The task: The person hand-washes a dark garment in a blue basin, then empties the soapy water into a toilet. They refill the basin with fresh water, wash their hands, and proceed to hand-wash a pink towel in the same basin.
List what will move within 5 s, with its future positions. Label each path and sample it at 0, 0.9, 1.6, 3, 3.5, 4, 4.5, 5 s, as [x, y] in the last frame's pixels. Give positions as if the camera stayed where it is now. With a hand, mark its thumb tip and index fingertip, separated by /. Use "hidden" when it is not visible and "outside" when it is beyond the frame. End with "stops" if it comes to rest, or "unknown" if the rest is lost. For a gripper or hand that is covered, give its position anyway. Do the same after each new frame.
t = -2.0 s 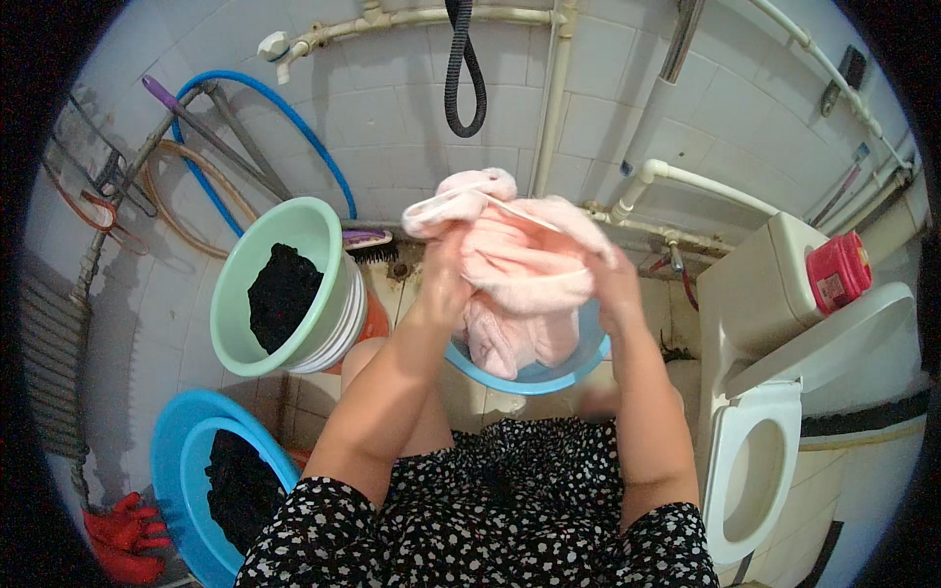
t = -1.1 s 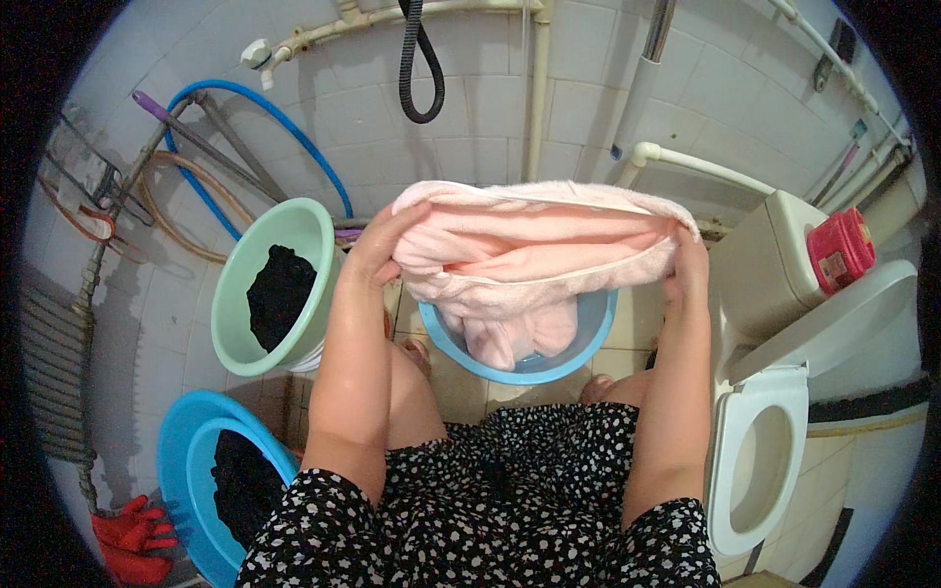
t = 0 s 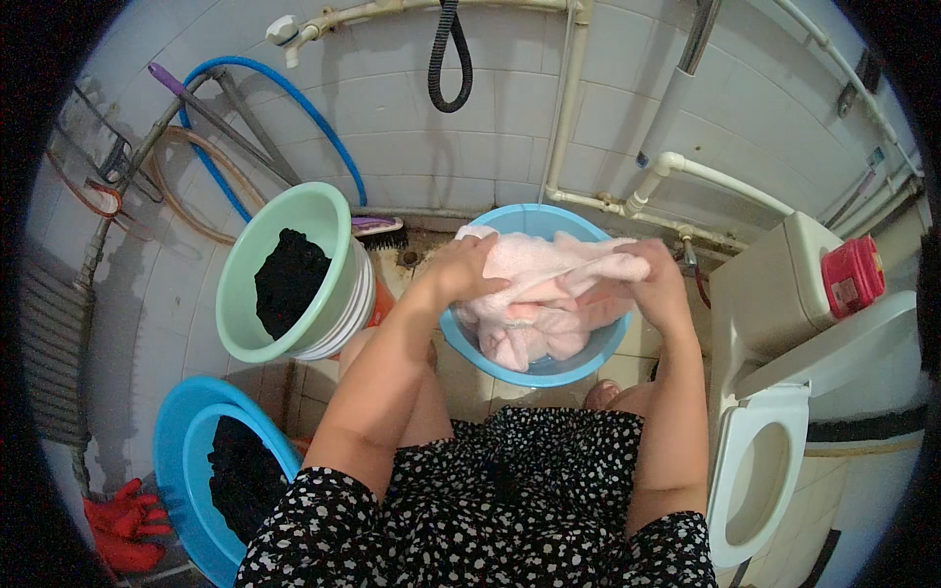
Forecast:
pink towel: [541, 291] [525, 270] [500, 268] [516, 279] [535, 271] [594, 275] [583, 270] [524, 252]
left hand: [501, 274]/[493, 230] [418, 178]/[439, 172] [357, 183]/[381, 167] [395, 196]/[405, 190] [501, 213]/[515, 201] [517, 326]/[512, 300] [513, 276]/[516, 244] [457, 175]/[465, 145]
right hand: [625, 275]/[621, 253] [643, 266]/[638, 245] [580, 261]/[591, 234] [615, 309]/[623, 261] [574, 280]/[597, 218] [700, 230]/[702, 223] [665, 230]/[667, 221] [590, 272]/[624, 225]

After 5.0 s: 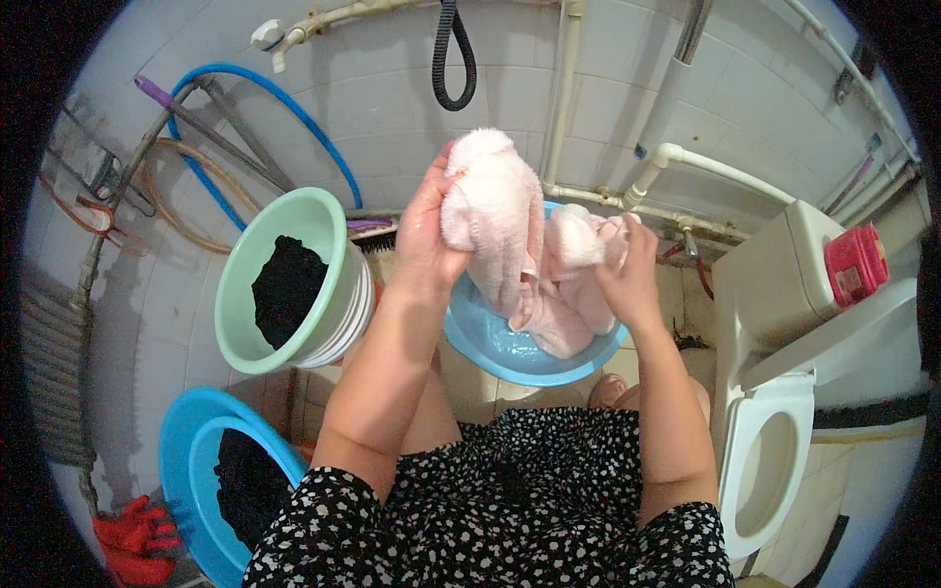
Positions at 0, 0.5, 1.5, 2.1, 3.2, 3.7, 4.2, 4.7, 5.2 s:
pink towel: [526, 250] [535, 248] [569, 279] [558, 293] [546, 262] [526, 258] [500, 256] [536, 273] [557, 277]
left hand: [456, 174]/[463, 143] [476, 177]/[469, 146] [555, 277]/[551, 235] [530, 258]/[540, 250] [476, 219]/[496, 207] [392, 188]/[413, 175] [404, 212]/[442, 178] [510, 257]/[517, 242] [523, 238]/[512, 218]
right hand: [593, 267]/[627, 219] [602, 237]/[587, 229] [590, 235]/[578, 231] [593, 279]/[579, 232] [674, 228]/[673, 214] [669, 224]/[660, 209] [559, 271]/[582, 228] [572, 275]/[562, 250] [606, 274]/[585, 244]

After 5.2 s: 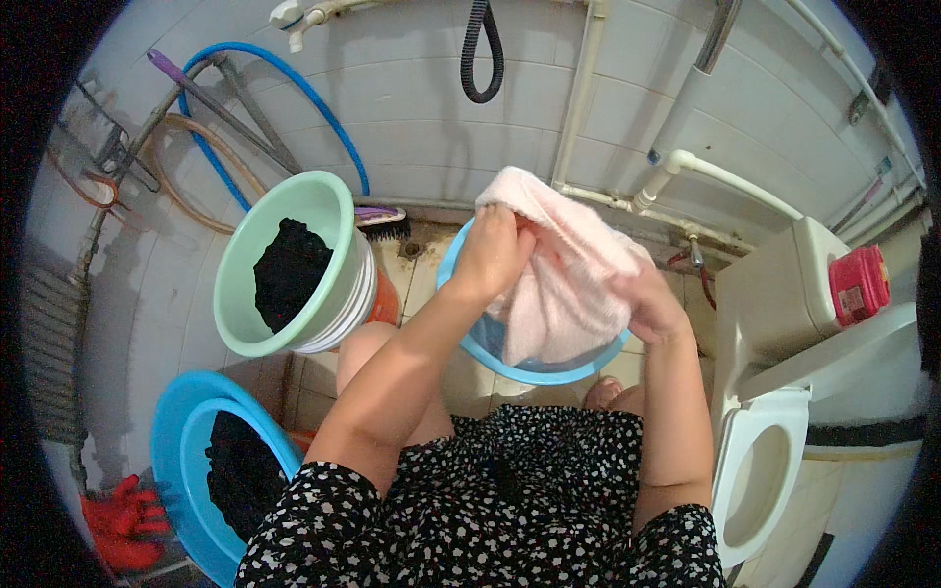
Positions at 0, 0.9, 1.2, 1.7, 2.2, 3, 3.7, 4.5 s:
pink towel: [562, 276] [483, 242] [449, 230] [473, 238] [533, 235] [562, 247] [528, 260] [484, 237]
left hand: [529, 235]/[519, 214] [376, 179]/[420, 151] [273, 183]/[310, 141] [405, 167]/[437, 152] [456, 160]/[484, 144] [488, 202]/[487, 210] [462, 190]/[483, 179] [357, 159]/[387, 131]
right hand: [612, 276]/[592, 245] [542, 299]/[565, 253] [585, 257]/[588, 257] [581, 254]/[585, 235] [679, 212]/[661, 204] [717, 225]/[697, 218] [597, 234]/[595, 209] [521, 325]/[516, 304]

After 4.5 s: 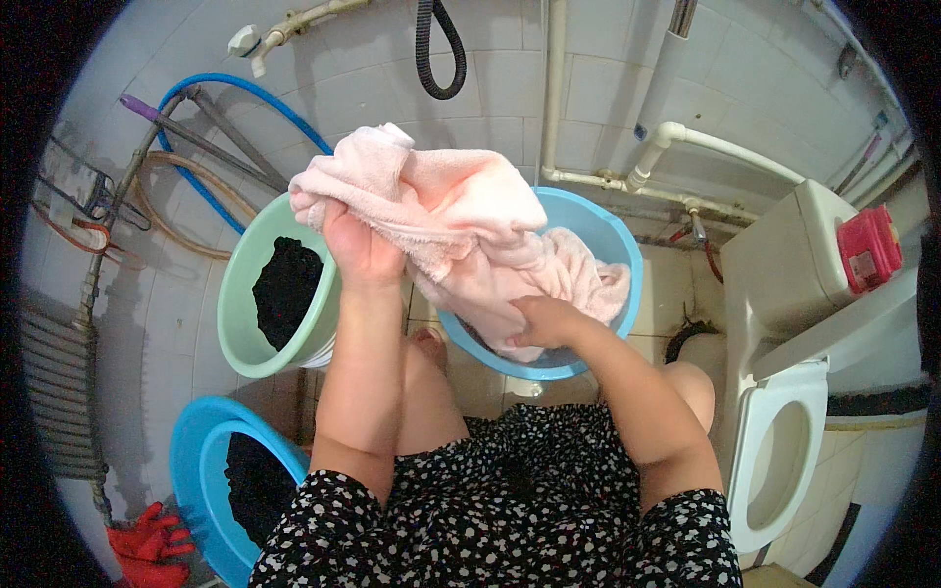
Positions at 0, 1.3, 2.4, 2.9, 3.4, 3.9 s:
pink towel: [470, 235] [520, 247] [544, 287] [554, 280] stops
left hand: [328, 175]/[353, 143] [508, 268]/[508, 242] [512, 278]/[492, 248] [533, 319]/[543, 296] [545, 304]/[551, 286] [539, 265]/[551, 242]
right hand: [522, 319]/[516, 299] [595, 245]/[591, 236] [592, 279]/[614, 259] [613, 243]/[601, 246] [590, 289]/[597, 276] [613, 249]/[581, 230]

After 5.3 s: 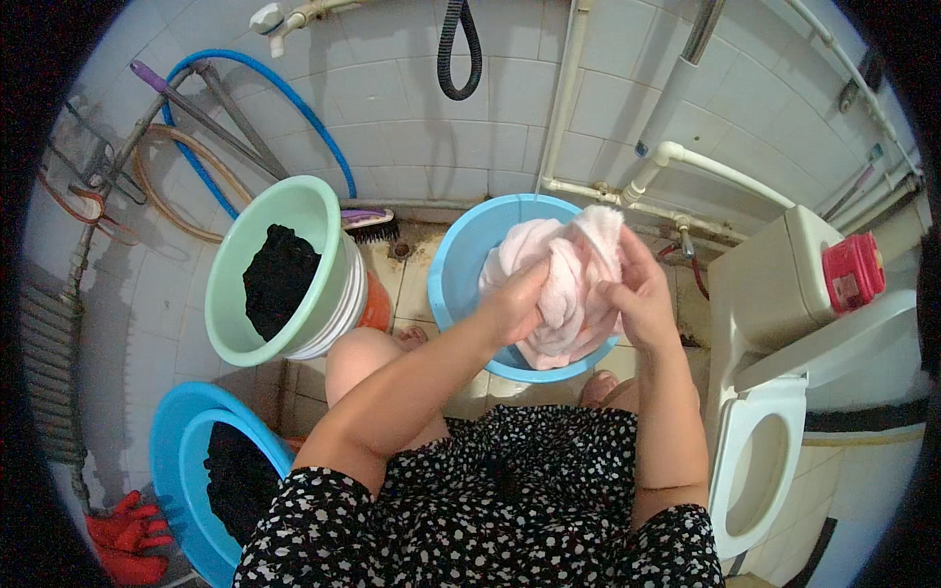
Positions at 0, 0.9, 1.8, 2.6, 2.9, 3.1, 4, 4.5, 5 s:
pink towel: [559, 287] [522, 270] [479, 248] [566, 286] [567, 284] [564, 286] [570, 281] [571, 275] [535, 280]
left hand: [555, 250]/[584, 250] [444, 188]/[478, 182] [381, 182]/[429, 162] [474, 252]/[475, 234] [480, 283]/[486, 261] [494, 257]/[491, 242] [539, 233]/[540, 230] [522, 216]/[539, 218] [511, 212]/[512, 193]
right hand: [600, 289]/[609, 224] [634, 262]/[634, 250] [529, 321]/[540, 273] [691, 259]/[677, 247] [683, 252]/[675, 249] [665, 252]/[676, 247] [635, 250]/[655, 221] [630, 273]/[636, 220] [553, 280]/[547, 239]

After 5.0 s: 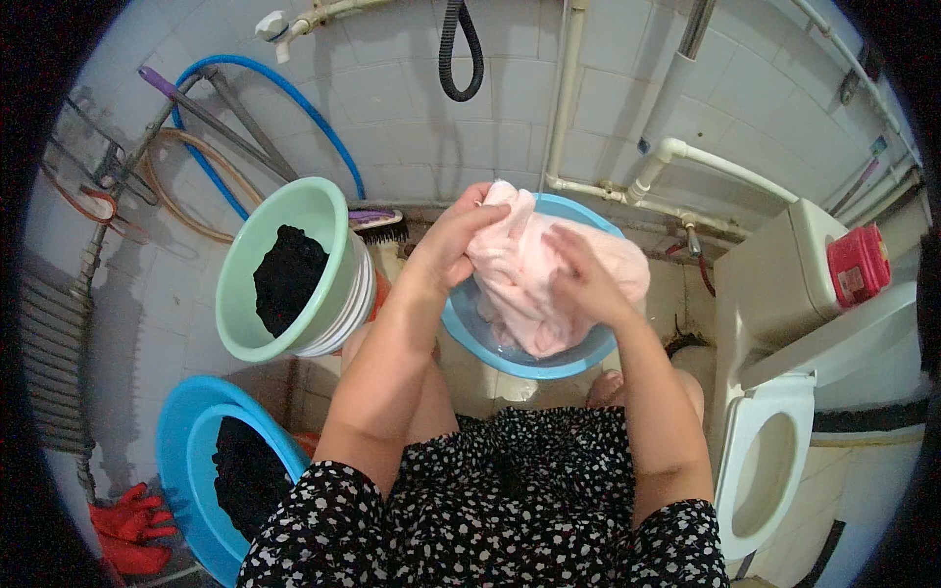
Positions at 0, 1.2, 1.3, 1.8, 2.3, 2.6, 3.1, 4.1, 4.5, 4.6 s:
pink towel: [538, 276] [567, 293] [567, 294] [570, 305] [557, 294] [536, 271] [561, 280] [539, 275] [504, 248] [506, 238]
left hand: [513, 209]/[514, 191] [551, 288]/[553, 261] [534, 278]/[536, 256] [541, 309]/[547, 290] [548, 220]/[552, 221] [503, 173]/[521, 180] [542, 228]/[535, 205] [506, 212]/[526, 207] [420, 166]/[453, 157] [397, 156]/[426, 146]
right hand: [557, 277]/[551, 237] [623, 258]/[617, 234] [635, 259]/[628, 238] [610, 276]/[623, 266] [611, 252]/[621, 231] [587, 275]/[608, 230] [620, 233]/[597, 221] [584, 254]/[584, 235] [576, 272]/[572, 251] [628, 247]/[622, 222]

